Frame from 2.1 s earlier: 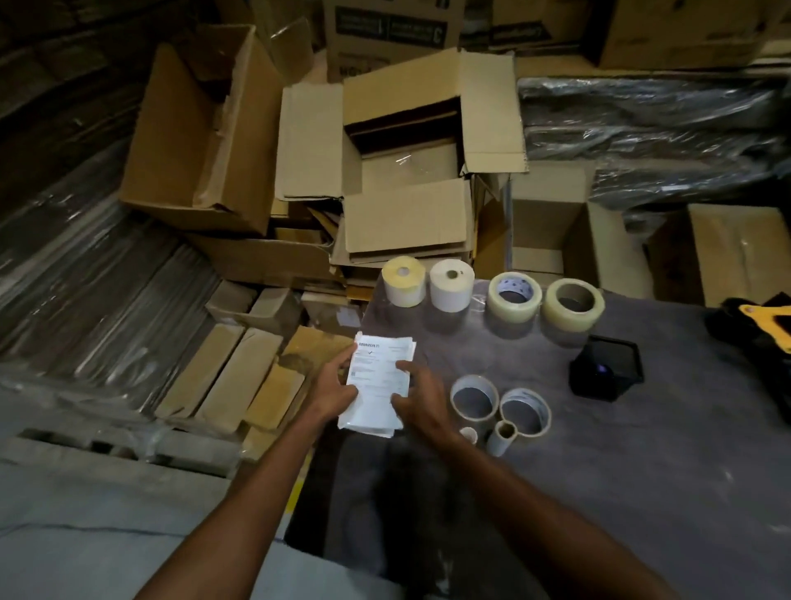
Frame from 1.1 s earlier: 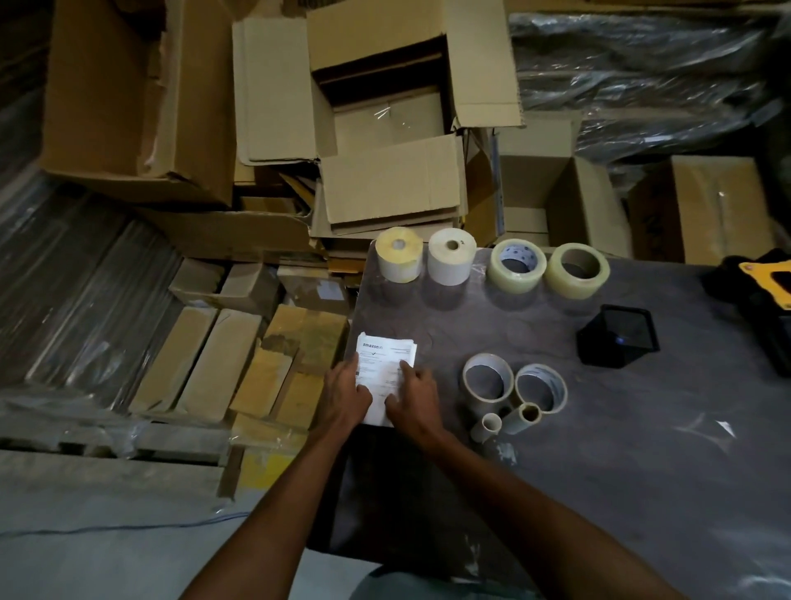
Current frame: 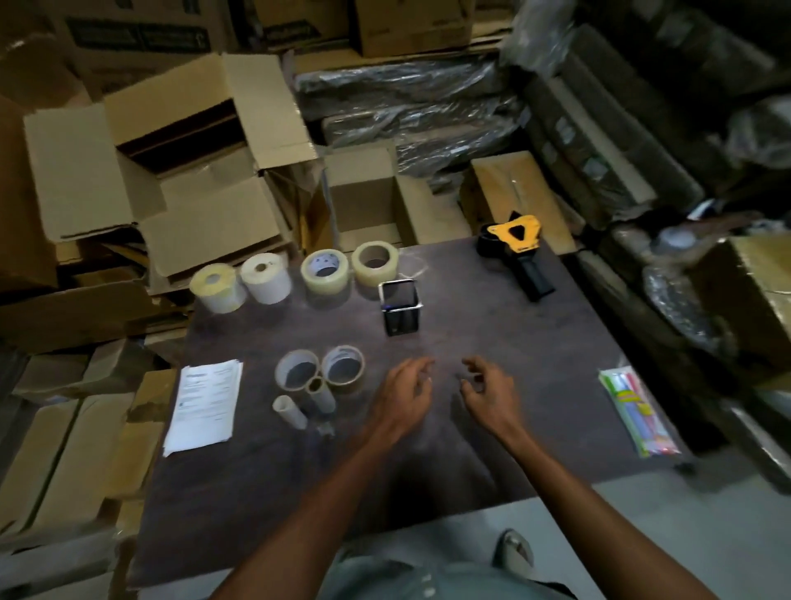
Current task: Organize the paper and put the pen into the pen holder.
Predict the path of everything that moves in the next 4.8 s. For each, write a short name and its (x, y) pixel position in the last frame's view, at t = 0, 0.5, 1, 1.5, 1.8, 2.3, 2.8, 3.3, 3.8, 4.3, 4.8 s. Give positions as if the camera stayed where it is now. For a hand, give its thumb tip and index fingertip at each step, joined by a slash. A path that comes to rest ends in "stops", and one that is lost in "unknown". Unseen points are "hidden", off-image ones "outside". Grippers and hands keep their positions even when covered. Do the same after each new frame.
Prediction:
plastic pen packet with yellow header: (638, 411) (672, 396) (659, 381) (602, 374) (588, 370) (553, 353) (533, 350) (532, 353) (528, 342) (565, 308) (517, 295)
bunch of colored pens: (639, 414) hidden hidden hidden hidden hidden hidden hidden hidden (569, 355) (534, 355)
left hand: (427, 381)/(433, 360) (561, 409)/(560, 389) (595, 405)/(587, 357) (560, 389)/(552, 367) (544, 388)/(538, 359) (515, 370)/(510, 342) (502, 369)/(498, 342) (495, 375)/(493, 337) (513, 363)/(507, 321) (531, 334)/(549, 303) (483, 306)/(490, 279)
right hand: (466, 387)/(466, 366) (616, 417)/(621, 395) (625, 415)/(622, 399) (576, 393)/(578, 373) (563, 414)/(557, 375) (536, 391)/(536, 371) (536, 380)/(537, 374) (547, 403)/(538, 392) (539, 391)/(525, 383) (539, 351)/(518, 351) (510, 346)/(496, 343)

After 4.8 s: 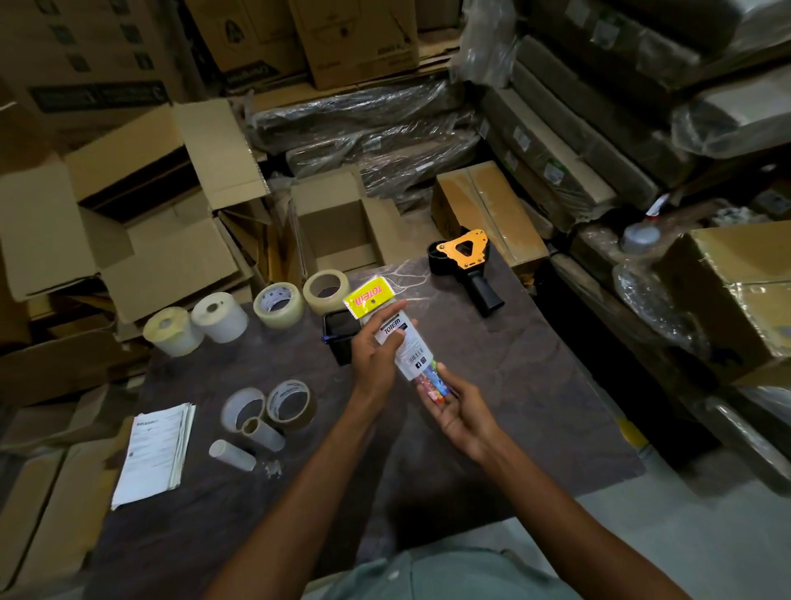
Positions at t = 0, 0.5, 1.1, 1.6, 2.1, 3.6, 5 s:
plastic pen packet with yellow header: (395, 329) (383, 349) (359, 367) (335, 378) (305, 372) (356, 418) (396, 445)
bunch of colored pens: (431, 386) (420, 404) (400, 428) (388, 436) (390, 344) (336, 331) (338, 332)
left hand: (399, 335)/(403, 307) (385, 352)/(379, 319) (366, 372)/(359, 343) (330, 371)/(328, 355) (289, 368)/(285, 351) (345, 410)/(350, 393) (329, 467)/(303, 466)
right hand: (435, 372)/(422, 369) (423, 394)/(405, 393) (375, 427)/(374, 429) (367, 436)/(366, 443) (372, 351)/(369, 357) (326, 318)/(329, 310) (412, 449)/(409, 438)

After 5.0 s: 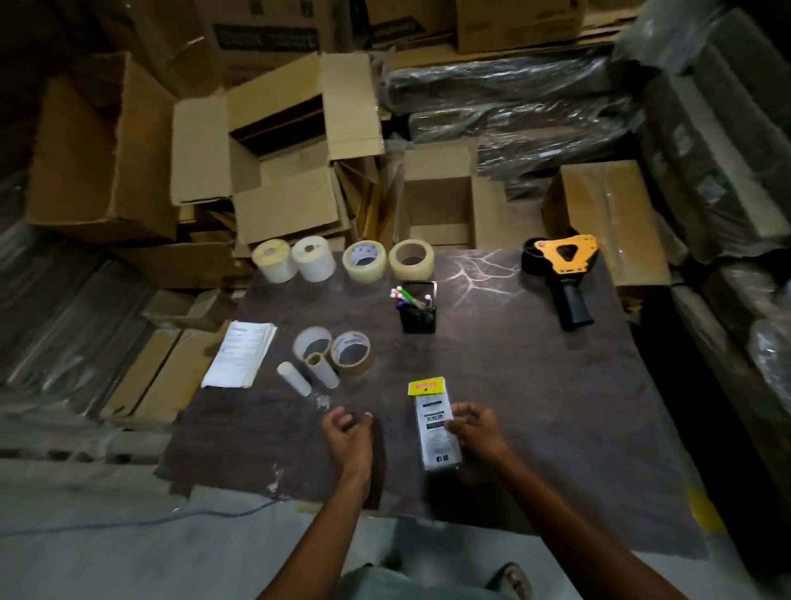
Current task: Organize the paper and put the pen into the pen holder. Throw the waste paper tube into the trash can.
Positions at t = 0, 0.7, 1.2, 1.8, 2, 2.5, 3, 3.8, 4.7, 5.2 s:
plastic pen packet with yellow header: (435, 423) (395, 409) (406, 418) (456, 427) (510, 428) (706, 436) (729, 470) (619, 476) (622, 460) (622, 460)
pair of narrow white paper tubes: (308, 375) (308, 375) (319, 371) (378, 385) (438, 392) (665, 401) (696, 438) (596, 464) (602, 470) (602, 470)
left hand: (369, 419)/(348, 410) (338, 372)/(287, 374) (336, 375)/(315, 373) (383, 385)/(377, 385) (447, 391)/(447, 399) (690, 407)/(695, 415) (725, 442)/(700, 431) (604, 470)/(586, 462) (720, 396)/(714, 394) (629, 332)/(623, 330)
right hand: (449, 432)/(449, 421) (403, 415)/(410, 392) (415, 421)/(408, 411) (466, 438)/(461, 424) (522, 441)/(522, 426) (746, 456)/(741, 435) (757, 480)/(748, 465) (632, 485)/(625, 471) (733, 409)/(724, 397) (650, 341)/(638, 326)

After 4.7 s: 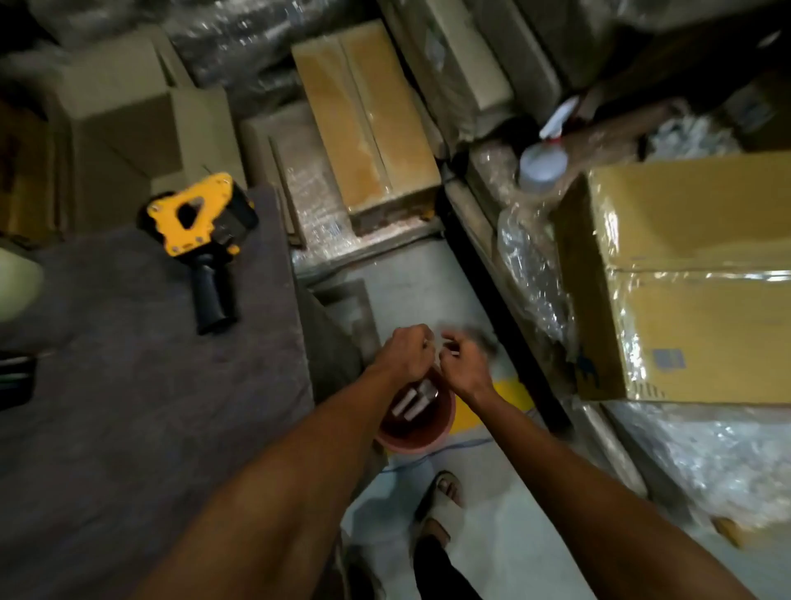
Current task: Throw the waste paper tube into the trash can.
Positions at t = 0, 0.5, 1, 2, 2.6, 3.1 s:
pale empty tape ring: outside outside outside outside (5, 467) (313, 380)
brown empty tape ring: outside outside outside outside (68, 467) (400, 383)
left hand: (425, 344)/(429, 337) (194, 355)/(219, 339) outside outside outside (319, 423)/(286, 360)
right hand: (443, 352)/(441, 335) (233, 356)/(234, 328) outside outside (21, 526)/(62, 444) (369, 419)/(414, 364)

